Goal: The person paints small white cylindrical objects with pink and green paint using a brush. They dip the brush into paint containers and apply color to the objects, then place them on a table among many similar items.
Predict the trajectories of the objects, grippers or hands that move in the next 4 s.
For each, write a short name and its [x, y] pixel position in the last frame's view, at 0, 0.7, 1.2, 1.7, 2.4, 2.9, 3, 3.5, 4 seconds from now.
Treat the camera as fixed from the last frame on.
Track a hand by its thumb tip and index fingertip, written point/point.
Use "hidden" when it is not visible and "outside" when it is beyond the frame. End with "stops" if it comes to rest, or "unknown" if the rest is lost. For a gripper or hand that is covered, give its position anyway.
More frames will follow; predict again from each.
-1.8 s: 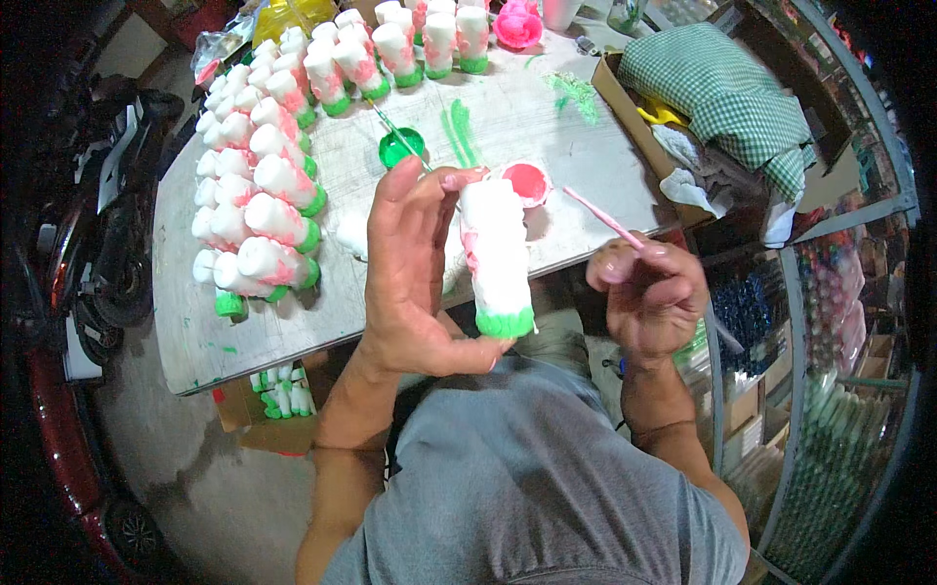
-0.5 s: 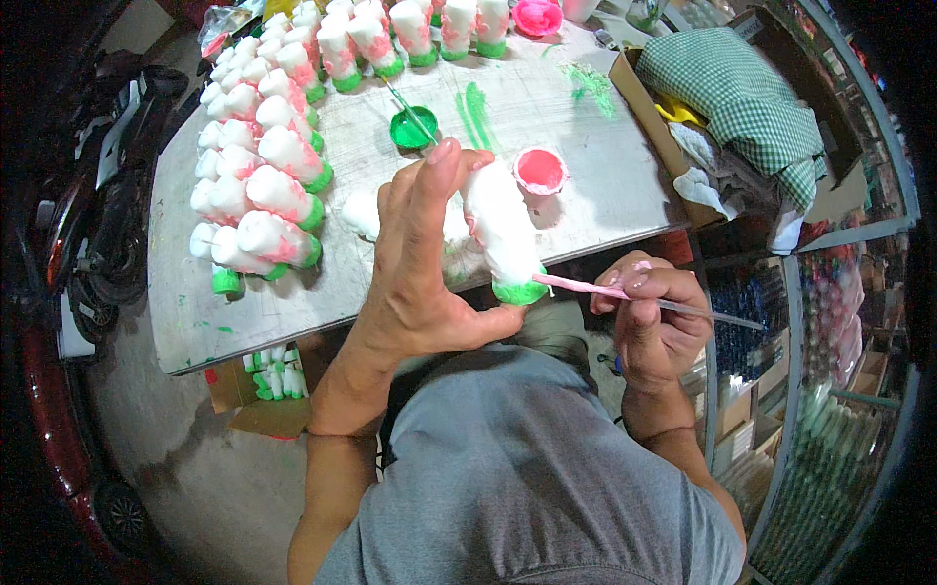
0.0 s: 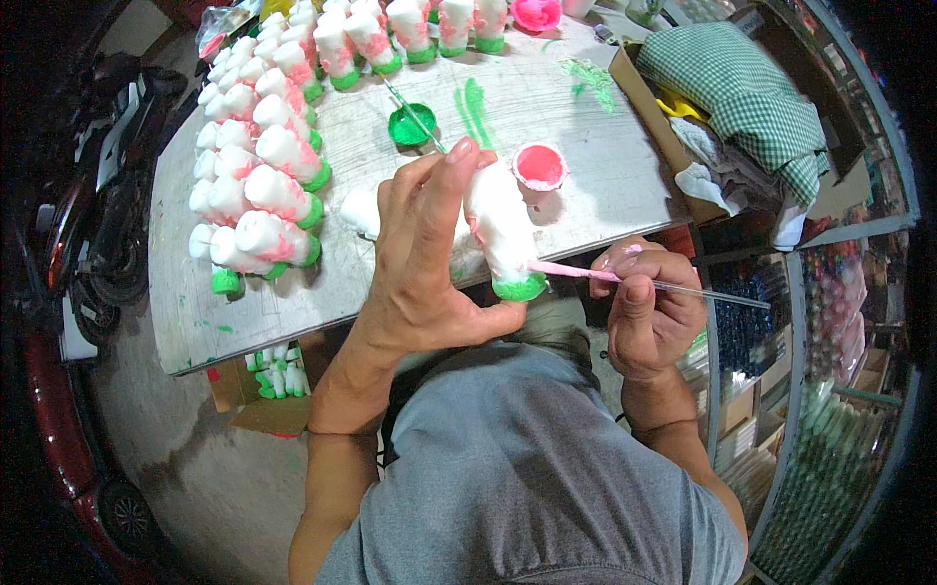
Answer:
pink-tipped paintbrush with clear handle: [650, 284] [656, 289] [652, 281] [651, 281] [667, 283] [660, 286] [662, 287] [659, 304] [650, 334]
left hand: [501, 279]/[466, 132] [506, 279]/[465, 133] [507, 280]/[433, 139] [503, 279]/[440, 142] [512, 304]/[408, 149] [527, 316]/[417, 154] [518, 304]/[422, 155] [510, 296]/[420, 158] [518, 279]/[444, 157]
right hand: [624, 281]/[618, 269] [620, 280]/[618, 273] [634, 283]/[631, 265] [626, 273]/[626, 261] [664, 286]/[656, 269] [640, 283]/[638, 270] [645, 284]/[643, 271] [622, 293]/[629, 282] [601, 317]/[606, 318]

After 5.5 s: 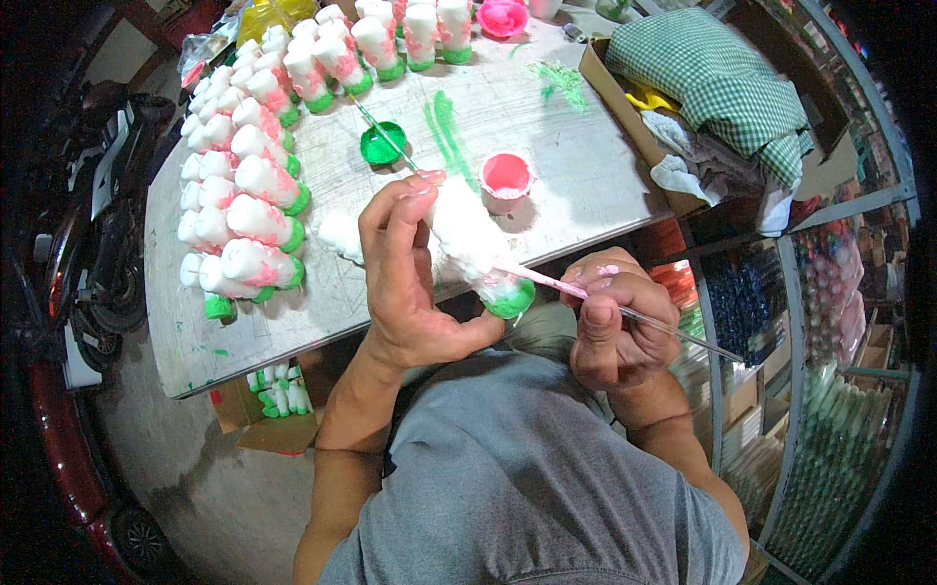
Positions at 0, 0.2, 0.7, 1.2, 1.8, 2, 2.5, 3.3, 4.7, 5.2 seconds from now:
white candle with green end and pink flowers: [477, 247] [474, 248] [472, 247] [478, 258] [482, 264] [480, 265] [436, 245] [463, 248] [471, 263] [476, 264]
pink-tipped paintbrush with clear handle: [624, 310] [633, 307] [598, 337] [634, 252] [634, 242] [636, 244] [536, 145] [635, 212] [597, 324] [630, 273]
left hand: [492, 288]/[425, 176] [489, 287]/[420, 176] [494, 300]/[416, 173] [494, 308]/[433, 185] [494, 317]/[439, 189] [493, 319]/[438, 186] [438, 319]/[396, 166] [484, 315]/[410, 174] [482, 320]/[426, 188] [481, 314]/[445, 189]
right hand: [586, 302]/[590, 290] [593, 296]/[600, 291] [553, 338]/[564, 321] [615, 254]/[607, 240] [610, 240]/[601, 228] [601, 242]/[599, 233] [522, 169]/[530, 159] [638, 210]/[619, 199] [549, 320]/[557, 304] [577, 267]/[581, 261]

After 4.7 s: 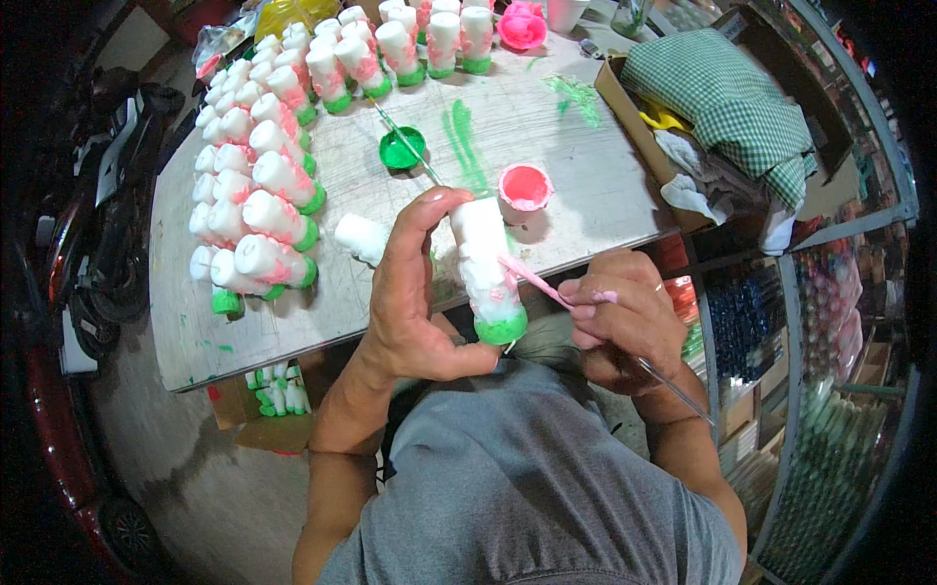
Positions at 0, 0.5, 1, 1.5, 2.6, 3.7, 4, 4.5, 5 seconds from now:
white candle with green end and pink flowers: [489, 271] [494, 272] [496, 270] [499, 273] [507, 267] [482, 247] [489, 246] [491, 252] [494, 256]
pink-tipped paintbrush with clear handle: [609, 333] [643, 286] [623, 318] [645, 296] [645, 311] [603, 178] [669, 223] [637, 288] [636, 280]
left hand: [495, 327]/[450, 195] [494, 321]/[470, 198] [496, 319]/[473, 198] [499, 323]/[480, 197] [513, 301]/[487, 208] [499, 297]/[415, 167] [504, 293]/[429, 169] [503, 290]/[449, 179] [506, 298]/[459, 181]
right hand: [562, 329]/[573, 314] [593, 278]/[598, 273] [580, 308]/[592, 297] [603, 286]/[608, 274] [599, 294]/[608, 287] [566, 187]/[573, 176] [624, 227]/[629, 213] [592, 282]/[597, 270] [600, 272]/[601, 264]

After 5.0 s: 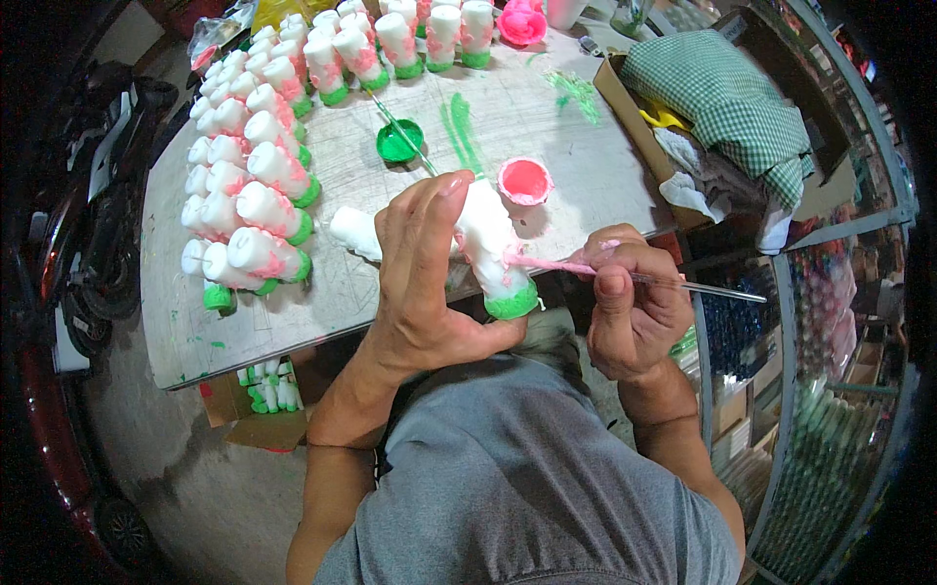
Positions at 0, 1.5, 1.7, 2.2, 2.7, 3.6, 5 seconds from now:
white candle with green end and pink flowers: [495, 250] [505, 256] [507, 259] [509, 260] [517, 262] [514, 269] [518, 257]
pink-tipped paintbrush with clear handle: [638, 276] [658, 253] [652, 265] [625, 322] [660, 286] [654, 257] [633, 284]
left hand: [505, 294]/[462, 173] [514, 307]/[462, 187] [511, 311]/[473, 190] [513, 307]/[478, 193] [522, 303]/[479, 197] [514, 301]/[502, 195] [524, 307]/[476, 181]
right hand: [603, 268]/[603, 260] [633, 252]/[624, 237] [606, 262]/[612, 246] [565, 309]/[580, 294] [622, 284]/[618, 271] [615, 251]/[611, 245] [608, 283]/[618, 270]

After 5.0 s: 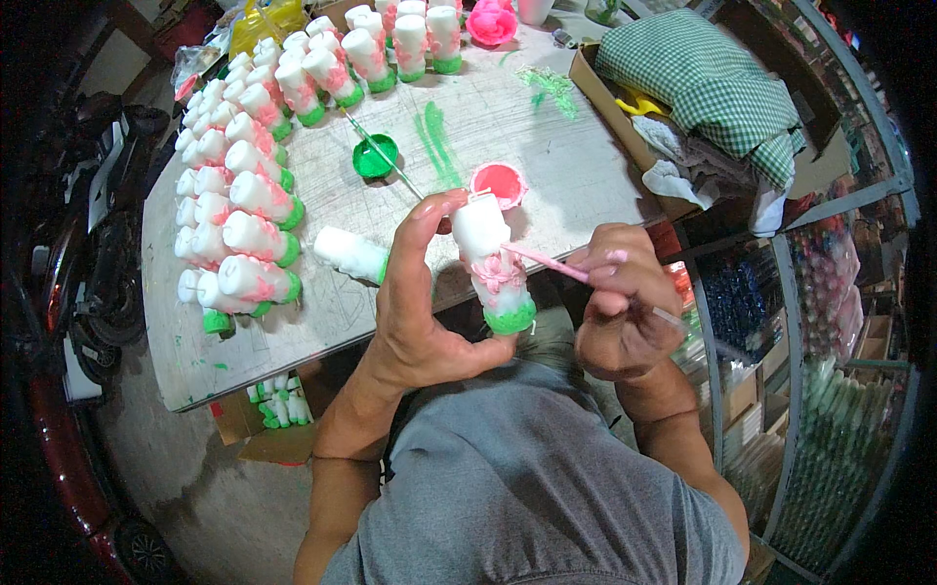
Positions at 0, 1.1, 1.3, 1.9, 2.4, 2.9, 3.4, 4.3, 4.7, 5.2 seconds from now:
white candle with green end and pink flowers: [492, 265] [464, 257] [461, 252] [473, 259] [476, 260] [480, 258] [486, 262] [496, 274] stops
pink-tipped paintbrush with clear handle: [609, 285] [547, 165] [587, 178] [616, 243] [619, 281] [629, 274] [638, 242] [638, 275] [639, 226] [635, 223]
left hand: [507, 312]/[439, 195] [480, 303]/[419, 189] [475, 300]/[407, 185] [485, 301]/[425, 192] [489, 298]/[436, 199] [491, 295]/[438, 202] [497, 301]/[437, 199] [501, 322]/[466, 207] [504, 323]/[478, 214] [504, 325]/[476, 210]
right hand: [583, 286]/[592, 272] [522, 178]/[525, 167] [552, 192]/[551, 177] [580, 243]/[578, 223] [554, 262]/[563, 251] [556, 260]/[570, 245] [601, 232]/[596, 227] [574, 267]/[580, 246] [601, 226]/[595, 215] [613, 221]/[600, 213]

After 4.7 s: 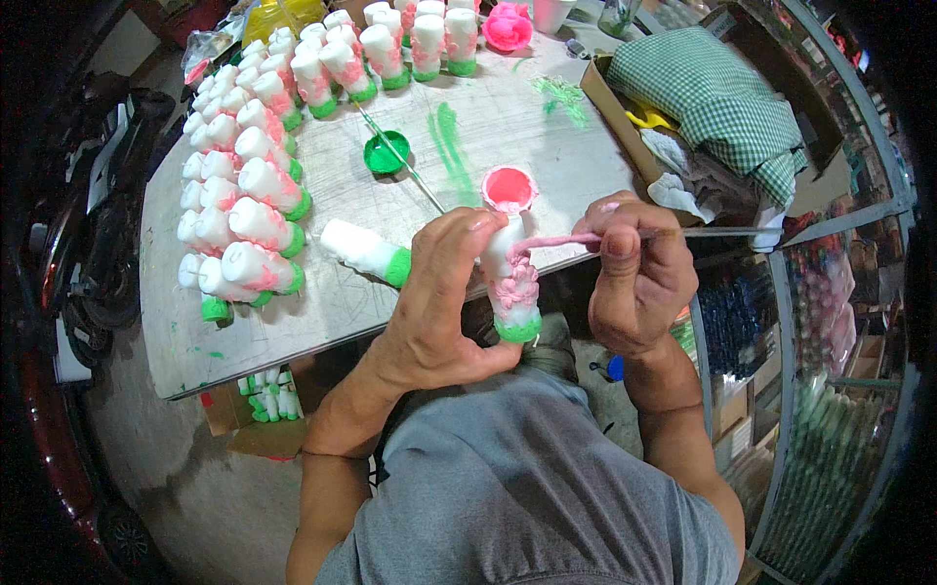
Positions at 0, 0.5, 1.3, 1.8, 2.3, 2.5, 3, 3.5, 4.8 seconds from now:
white candle with green end and pink flowers: [509, 276] [510, 278] [509, 285] [511, 286] [516, 275] [516, 275] [518, 268] [519, 267] [521, 298]
pink-tipped paintbrush with clear handle: [647, 234] [643, 232] [633, 306] [629, 312] [653, 261] [620, 312] [650, 250] [657, 235] [579, 213]
left hand: [508, 325]/[493, 214] [508, 327]/[491, 210] [507, 332]/[496, 210] [508, 329]/[498, 210] [517, 330]/[496, 202] [518, 327]/[484, 195] [518, 325]/[465, 198] [520, 330]/[461, 196] [504, 357]/[459, 204]
right hand: [612, 232]/[605, 222] [623, 228]/[609, 221] [570, 298]/[581, 290] [570, 295]/[578, 279] [609, 258]/[616, 245] [561, 294]/[585, 278] [638, 255]/[624, 238] [650, 239]/[632, 221] [553, 254]/[524, 206]

